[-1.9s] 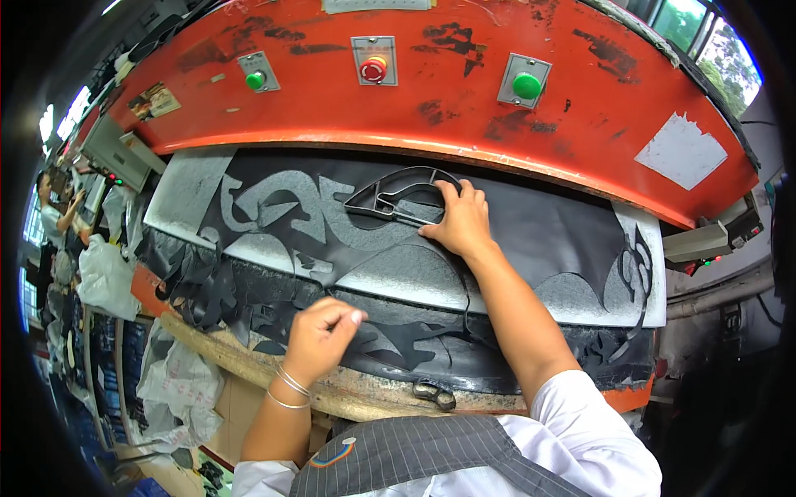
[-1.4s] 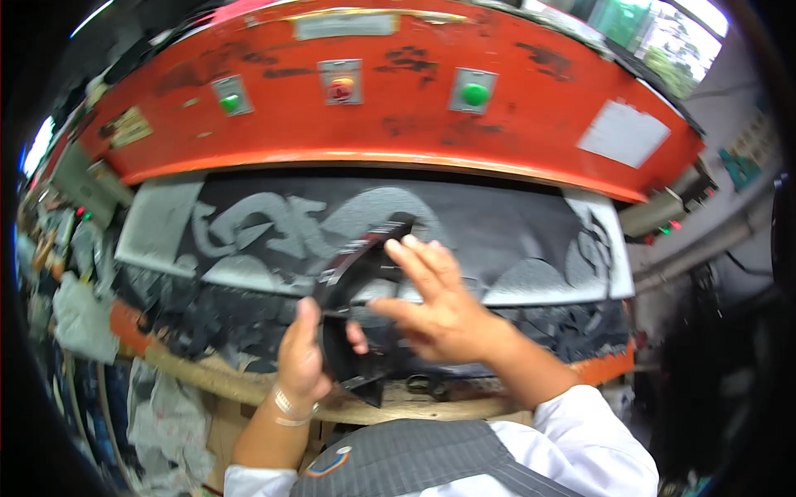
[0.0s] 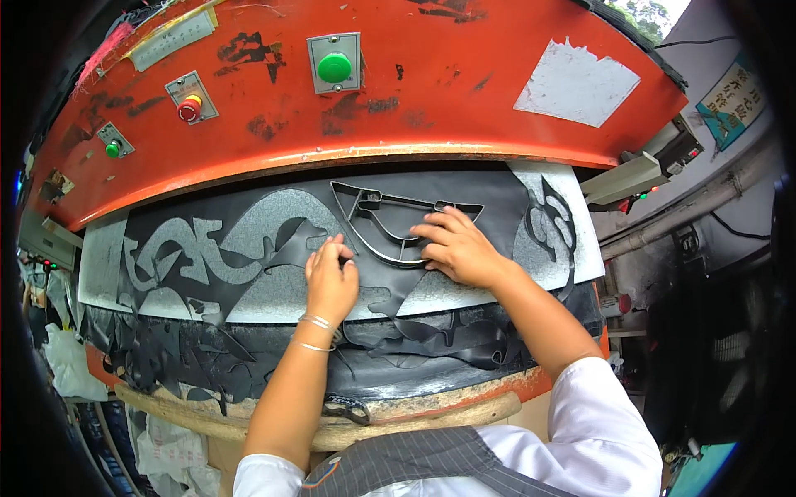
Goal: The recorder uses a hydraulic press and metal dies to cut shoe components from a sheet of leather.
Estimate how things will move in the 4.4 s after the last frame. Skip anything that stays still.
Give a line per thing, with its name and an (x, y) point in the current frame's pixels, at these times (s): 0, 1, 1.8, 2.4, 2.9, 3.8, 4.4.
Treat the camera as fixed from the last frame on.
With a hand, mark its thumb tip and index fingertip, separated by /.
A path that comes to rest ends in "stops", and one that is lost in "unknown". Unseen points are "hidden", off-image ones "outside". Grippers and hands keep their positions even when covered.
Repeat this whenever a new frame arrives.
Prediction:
large arch-shaped metal die: (400, 224) (413, 233) (413, 233) (413, 233) (368, 198) (345, 346) (423, 207)
sliding press table with white board and wooden handle: (354, 342) (354, 342) (340, 312) (363, 291) (421, 310) stops
left hand: (347, 266)/(344, 256) (326, 250)/(319, 238) (256, 340)/(254, 347) (299, 378)/(293, 379) (307, 292)/(314, 289) (277, 316)/(322, 321) (250, 338)/(251, 337)
right hand: (431, 269)/(427, 254) (446, 259)/(463, 222) (395, 379)/(399, 343) (390, 377)/(390, 353) (346, 247)/(351, 239) (332, 323)/(307, 297) (469, 190)/(470, 192)

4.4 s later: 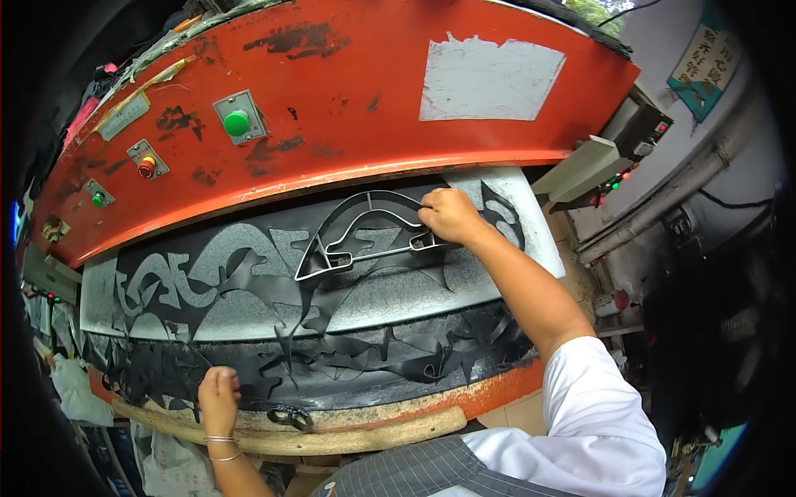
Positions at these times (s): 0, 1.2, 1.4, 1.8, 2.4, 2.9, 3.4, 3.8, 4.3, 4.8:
large arch-shaped metal die: (373, 234) (376, 225) (378, 230) (380, 237) (387, 238) (387, 234) (387, 234) (387, 234) (387, 234) (409, 224)
sliding press table with white board and wooden handle: (336, 354) (336, 354) (336, 354) (336, 354) (336, 354) (336, 354) (336, 354) (290, 343) (290, 353) (290, 353)
bunch of black leather cut pieces: hidden hidden hidden hidden hidden hidden (260, 361) (260, 361) (278, 387) (235, 432)
left hand: (229, 368)/(231, 367) (295, 278)/(290, 264) (296, 279)/(293, 269) (293, 287)/(291, 277) (304, 280)/(299, 272) (143, 254)/(139, 248) (101, 263)/(85, 262) (294, 420)/(291, 422) (281, 389)/(270, 382) (220, 436)/(214, 430)
right hand: (418, 211)/(422, 212) (450, 250)/(441, 208) (459, 261)/(448, 224) (469, 272)/(458, 233) (471, 270)/(460, 232) (400, 265)/(405, 224) (274, 279)/(292, 260) (411, 424)/(400, 399) (426, 359)/(426, 327) (451, 238)/(450, 206)

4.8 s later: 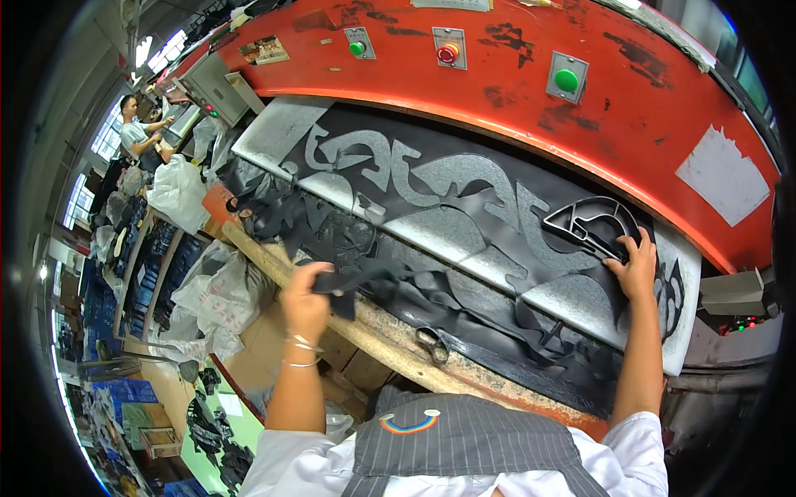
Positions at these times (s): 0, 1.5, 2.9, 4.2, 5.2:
large arch-shaped metal die: (592, 227) (403, 241) (365, 264) (313, 250) (350, 231)
bunch of black leather cut pieces: (348, 282) (297, 222) (349, 266) (256, 177) (307, 197)
left hand: (317, 279)/(319, 271) (327, 240)/(327, 229) (390, 290)/(400, 274) (254, 189)/(255, 160) (305, 225)/(311, 212)
right hand: (608, 264)/(622, 238) (407, 290)/(417, 271) (382, 339)/(402, 300) (352, 287)/(374, 258) (492, 296)/(514, 280)

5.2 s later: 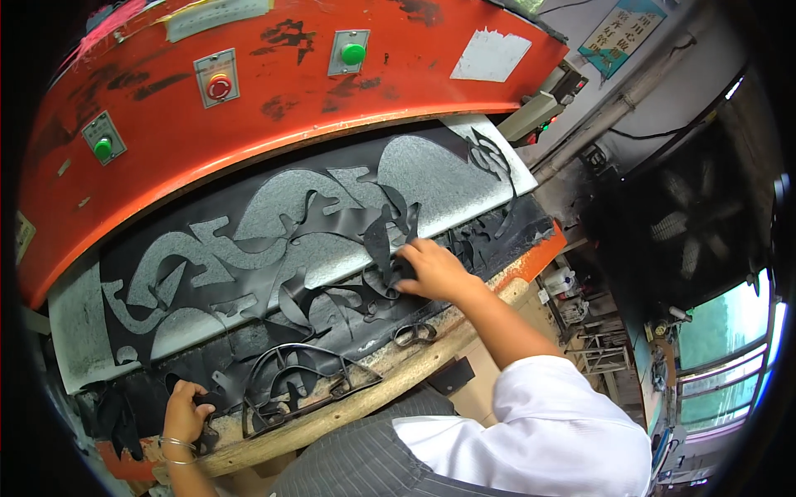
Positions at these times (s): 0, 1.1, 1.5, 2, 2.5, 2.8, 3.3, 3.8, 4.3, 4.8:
small kidney-shaped metal die: (414, 334) (414, 334) (409, 323) (459, 229) (426, 167) (426, 168) (455, 153) (455, 153) (455, 153) (473, 181)
sliding press table with white board and wooden handle: (330, 311) (330, 311) (330, 311) (330, 311) (330, 311) (330, 311) (330, 311) (340, 291) (354, 297) (381, 310)
black leather sheet with cutouts: (305, 236) (305, 236) (305, 236) (334, 222) (332, 226) (326, 233) (326, 233) (326, 233) (326, 233) (333, 231)
bunch of black leather cut pieces: (187, 391) (115, 426) stops
left hand: (209, 411)/(198, 396) (123, 427)/(116, 424) (164, 355)/(155, 349) (388, 202)/(374, 193) (368, 224)/(358, 231) (240, 261)/(234, 259) (36, 246)/(37, 272) (377, 370)/(369, 360) (397, 339)/(387, 337) (374, 226)/(372, 215)
right hand: (399, 285)/(398, 257) (424, 259)/(418, 248) (418, 364)/(396, 335) (446, 259)/(440, 234) (414, 192)/(407, 165) (420, 196)/(415, 165) (323, 130)/(342, 103) (442, 361)/(429, 332) (438, 320)/(430, 296) (456, 215)/(458, 195)

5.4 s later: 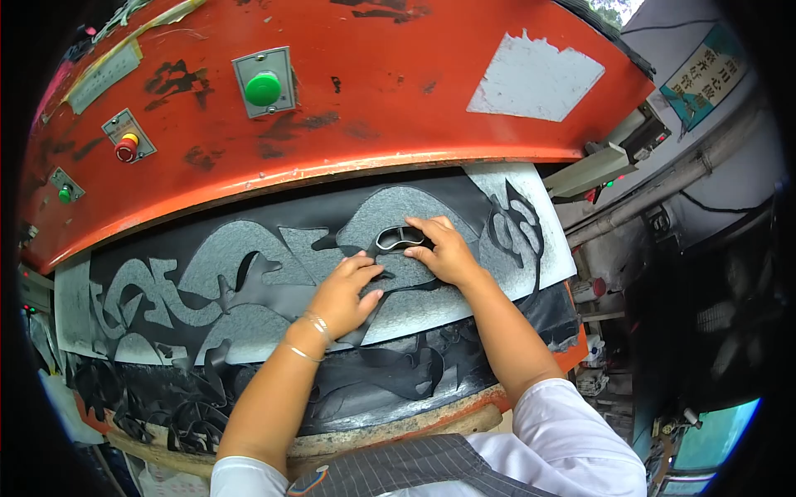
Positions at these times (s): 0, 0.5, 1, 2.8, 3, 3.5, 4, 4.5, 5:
small kidney-shaped metal die: (400, 237) hidden hidden (332, 277) (332, 277) (332, 277) (332, 277) (288, 251) (302, 252)
sliding press table with white board and wooden handle: (342, 370) (342, 370) (342, 370) (342, 370) (342, 370) (290, 335) (265, 352) stops
left hand: (377, 290)/(378, 268) (71, 239)/(65, 243) (176, 307)/(178, 307) (307, 273)/(302, 257) (91, 252)/(101, 250) (260, 423)/(254, 420) (258, 415)/(253, 410) (292, 276)/(290, 256) (289, 263)/(285, 240)
right hand: (409, 254)/(410, 220) (362, 225)/(380, 177) (385, 413)/(387, 376) (385, 292)/(392, 245) (364, 231)/(392, 197) (358, 429)/(353, 397) (377, 328)/(387, 295) (321, 272)/(328, 238) (334, 287)/(337, 234)

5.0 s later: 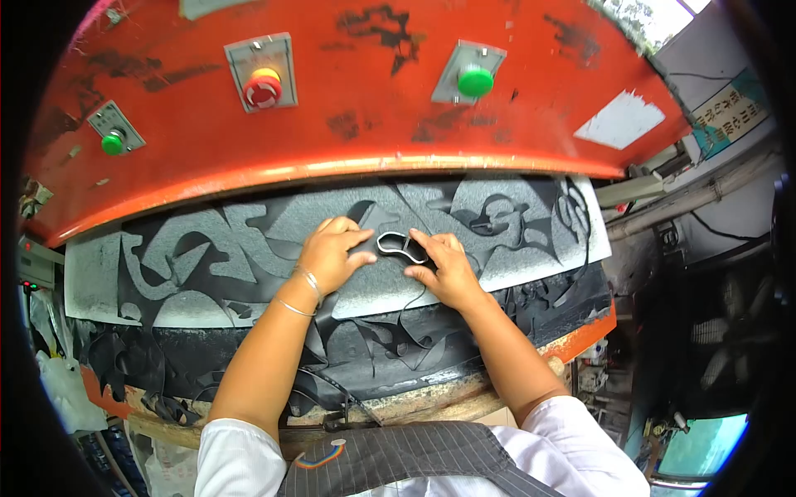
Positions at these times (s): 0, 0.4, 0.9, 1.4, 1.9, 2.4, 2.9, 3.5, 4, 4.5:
small kidney-shaped metal die: (402, 246) (408, 254) (419, 247) (427, 242) (305, 287) (313, 294) (285, 289) (314, 301) (331, 308) (261, 287)
sliding press table with white board and wooden handle: (354, 342) (354, 342) (324, 340) (298, 360) (298, 360) (298, 360) (298, 360) (293, 323) (306, 367) (306, 367)
left hand: (369, 254)/(366, 231) (104, 203)/(119, 211) (333, 415)/(328, 411) (321, 382)/(314, 378) (291, 306)/(282, 287) (293, 308)/(286, 294) (213, 254)/(204, 260) (262, 418)/(261, 411) (267, 344)/(265, 337) (258, 310)/(246, 271)
right hand: (409, 279)/(420, 230) (472, 162)/(496, 154) (411, 411)/(424, 384) (429, 254)/(449, 226) (315, 301)/(315, 271) (339, 312)/(326, 278) (542, 179)/(581, 162) (323, 428)/(309, 408) (346, 320)/(355, 287) (278, 289)/(258, 290)

